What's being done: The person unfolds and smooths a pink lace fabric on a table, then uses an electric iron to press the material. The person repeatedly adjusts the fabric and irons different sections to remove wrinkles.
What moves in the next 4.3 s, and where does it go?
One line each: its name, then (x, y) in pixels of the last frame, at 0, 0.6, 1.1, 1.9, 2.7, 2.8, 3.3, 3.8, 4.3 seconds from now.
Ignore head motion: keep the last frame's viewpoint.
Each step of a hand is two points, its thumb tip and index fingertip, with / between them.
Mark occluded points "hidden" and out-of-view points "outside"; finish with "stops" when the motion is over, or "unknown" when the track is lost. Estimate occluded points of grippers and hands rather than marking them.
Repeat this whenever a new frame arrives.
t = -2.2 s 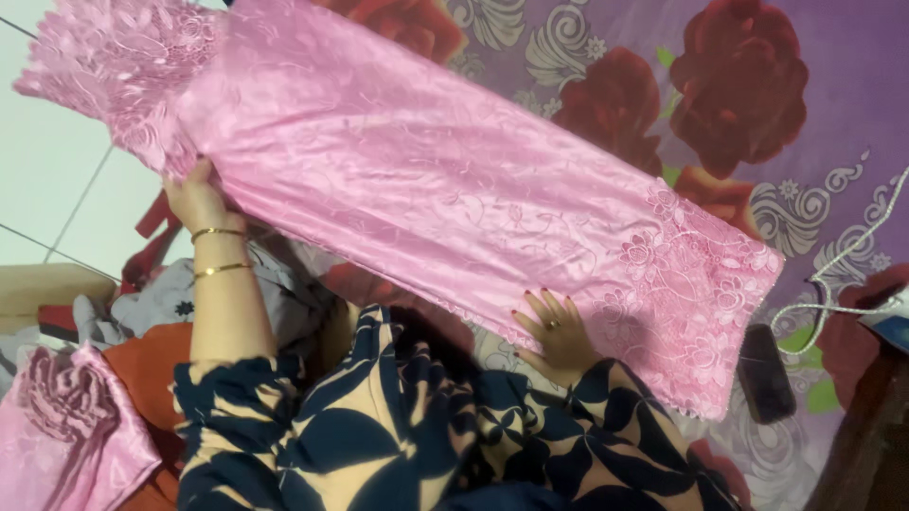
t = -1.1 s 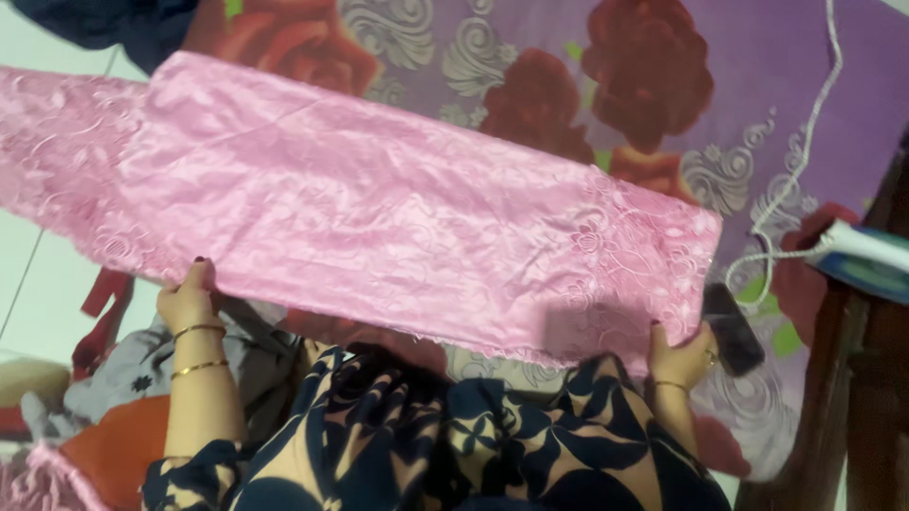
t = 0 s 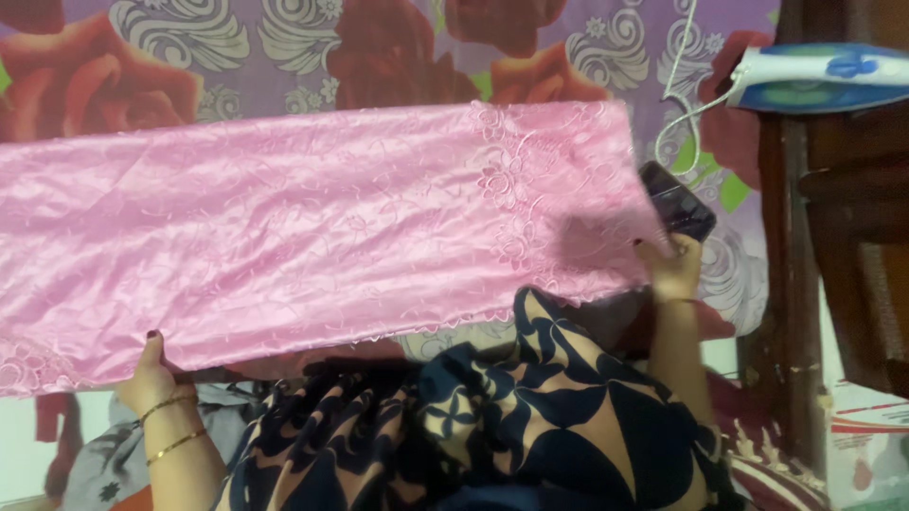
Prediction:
pink satin and lace fabric: (284, 238) (294, 245) (284, 253) (293, 257) (180, 258) (174, 250) (237, 249) (213, 249) (195, 253)
left hand: (153, 337)/(137, 338) (157, 343)/(133, 347) (122, 349)/(122, 344) (115, 375)/(116, 366) (276, 347)/(293, 327) (328, 321)/(329, 290) (356, 254)/(346, 232) (371, 247)/(359, 216) (377, 271)/(358, 218)
right hand: (638, 249)/(656, 240) (460, 219)/(473, 176) (423, 330)/(407, 291) (264, 319)/(238, 267) (265, 286)/(264, 287) (248, 279)/(244, 274) (341, 339)/(319, 296) (451, 213)/(439, 203) (423, 147)/(406, 135)

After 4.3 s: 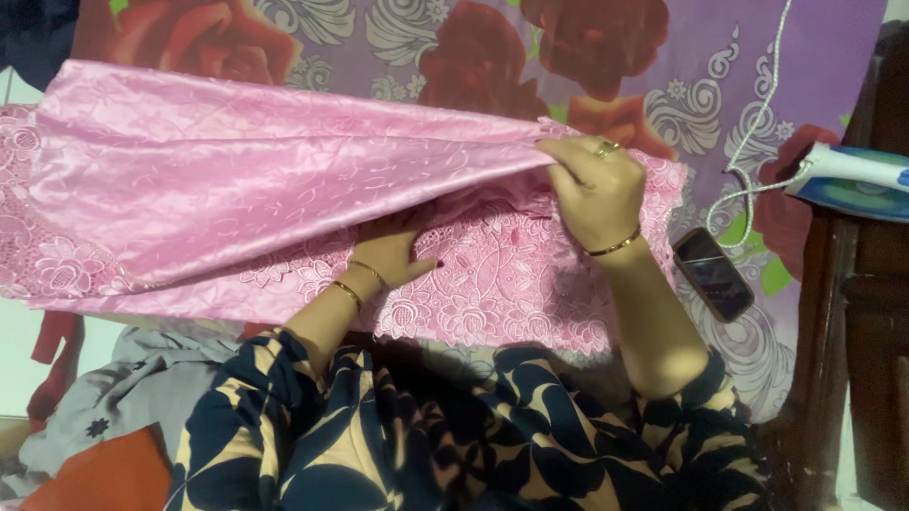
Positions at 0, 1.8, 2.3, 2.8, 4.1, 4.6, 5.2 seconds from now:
pink satin and lace fabric: (313, 206) (379, 262) (356, 159) (335, 137) (357, 144) stops
right hand: (554, 157)/(544, 143) (717, 174)/(726, 155) (558, 260)/(581, 235) (582, 256)/(609, 237) (534, 246)/(538, 233) (629, 221)/(636, 215) (648, 286)/(652, 267)

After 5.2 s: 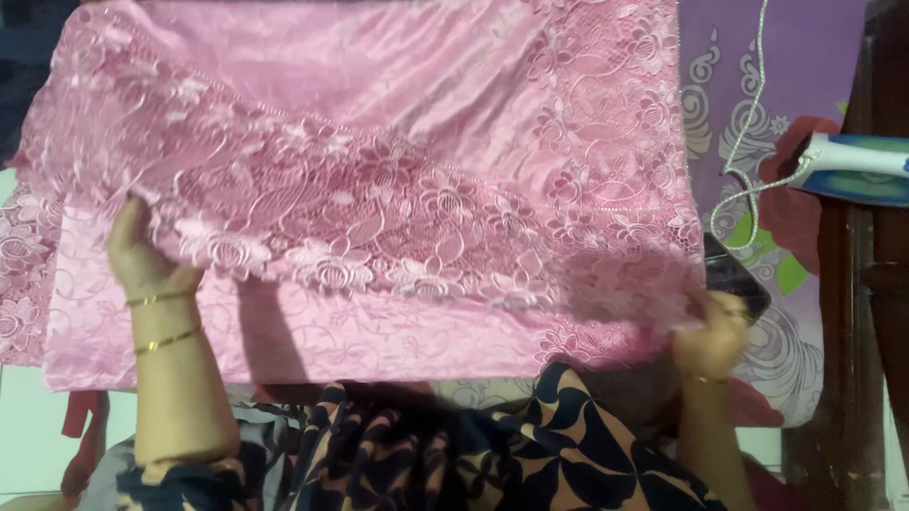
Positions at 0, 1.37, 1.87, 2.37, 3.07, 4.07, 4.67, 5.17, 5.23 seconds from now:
pink satin and lace fabric: (362, 192) (378, 162) (370, 157) (362, 184) (358, 183) (390, 214) (395, 215) (393, 233) (396, 234)
left hand: (135, 199)/(144, 183) (133, 129)/(111, 85) (241, 185)/(239, 186) (116, 209)/(105, 197) (166, 230)/(170, 238) (208, 212)/(207, 225) (159, 196)/(185, 192) (8, 182)/(20, 181) (3, 171)/(17, 172)
right hand: (683, 310)/(685, 289) outside (706, 267)/(698, 247) (698, 322)/(689, 304) (670, 297)/(674, 302) (513, 260)/(515, 218) (341, 251)/(327, 204) (301, 272)/(293, 235) (309, 268)/(301, 234)

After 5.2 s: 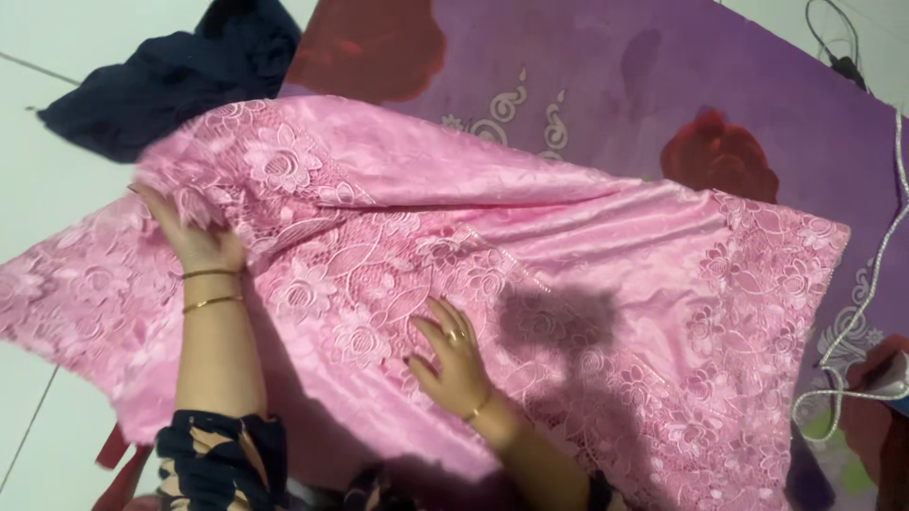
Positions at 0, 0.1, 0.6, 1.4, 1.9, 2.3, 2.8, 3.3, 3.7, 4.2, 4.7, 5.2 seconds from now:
pink satin and lace fabric: (440, 291) (443, 293) (428, 309) (428, 288) (446, 285) (435, 281) (435, 281) (435, 281) (413, 257) (433, 229) (451, 207) (471, 219)
left hand: (146, 176)/(157, 178) (146, 164)/(158, 168) (169, 143)/(174, 146) (493, 147)/(503, 103) (449, 68)/(420, 67) (567, 184)/(572, 152) (388, 98)/(358, 46) (291, 198)/(236, 158) (338, 284)/(307, 273) (435, 321)/(433, 317) (441, 328)/(436, 328) (454, 369)/(455, 355)
right hand: (408, 351)/(412, 312) (415, 348)/(420, 313) (502, 316)/(522, 274) (790, 213)/(792, 172) (859, 223)/(851, 213) (650, 212)/(681, 181) (581, 208)/(606, 172) (580, 211)/(606, 176) (542, 305)/(560, 264) outside/(687, 510) outside/(741, 502) outside

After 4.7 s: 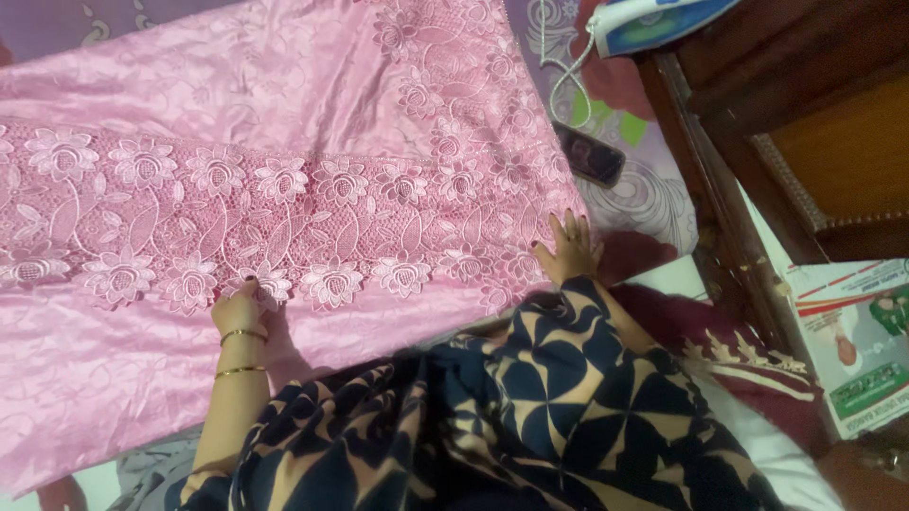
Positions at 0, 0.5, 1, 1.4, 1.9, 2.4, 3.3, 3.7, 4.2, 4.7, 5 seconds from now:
pink satin and lace fabric: (270, 206) (272, 199) (272, 194) (273, 220) (273, 220) (273, 220) (241, 250) (242, 256) (250, 233) (250, 233) (255, 204)
left hand: (253, 282)/(251, 285) (266, 297)/(271, 290) (251, 307)/(246, 298) (237, 179)/(211, 155) (383, 151)/(367, 108) (189, 246)/(145, 226) (46, 302)/(43, 314) (8, 273)/(5, 277) (59, 373)/outside (215, 402)/(199, 353) (162, 372)/(157, 338)
right hand: (536, 248)/(552, 216) (573, 231)/(595, 218) (591, 231)/(624, 220) (478, 83)/(504, 41) (396, 143)/(404, 108) (436, 186)/(440, 152) (390, 300)/(375, 265) (397, 304)/(379, 269) (422, 299)/(408, 262) (557, 284)/(547, 256) (564, 260)/(550, 236)

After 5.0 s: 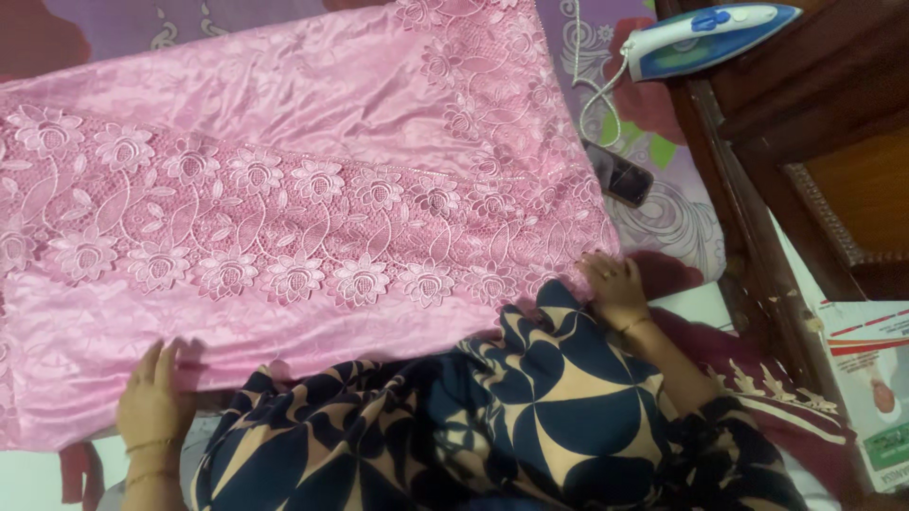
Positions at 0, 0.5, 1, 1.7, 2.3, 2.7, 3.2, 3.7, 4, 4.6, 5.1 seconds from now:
pink satin and lace fabric: (284, 213) (290, 210) (289, 222) (285, 240) (278, 196) (279, 187) (293, 252) (305, 251) (305, 245) (309, 264) (289, 264)
left hand: (180, 378)/(178, 345) (139, 388)/(147, 385) (99, 429)/(105, 437) (237, 396)/(238, 319) (251, 321)/(250, 290) (268, 302)/(264, 282) (204, 390)/(219, 369) (158, 302)/(177, 296) (185, 246)/(187, 248) (211, 237)/(195, 234) (166, 347)/(168, 351)
right hand: (595, 291)/(581, 264) (634, 267)/(616, 253) (631, 279)/(612, 266) (607, 297)/(599, 283) (642, 231)/(634, 212) (649, 215)/(644, 193) (680, 285)/(678, 265) (632, 164)/(630, 143) (525, 97)/(535, 81) (534, 117)/(555, 91) (576, 234)/(585, 235)

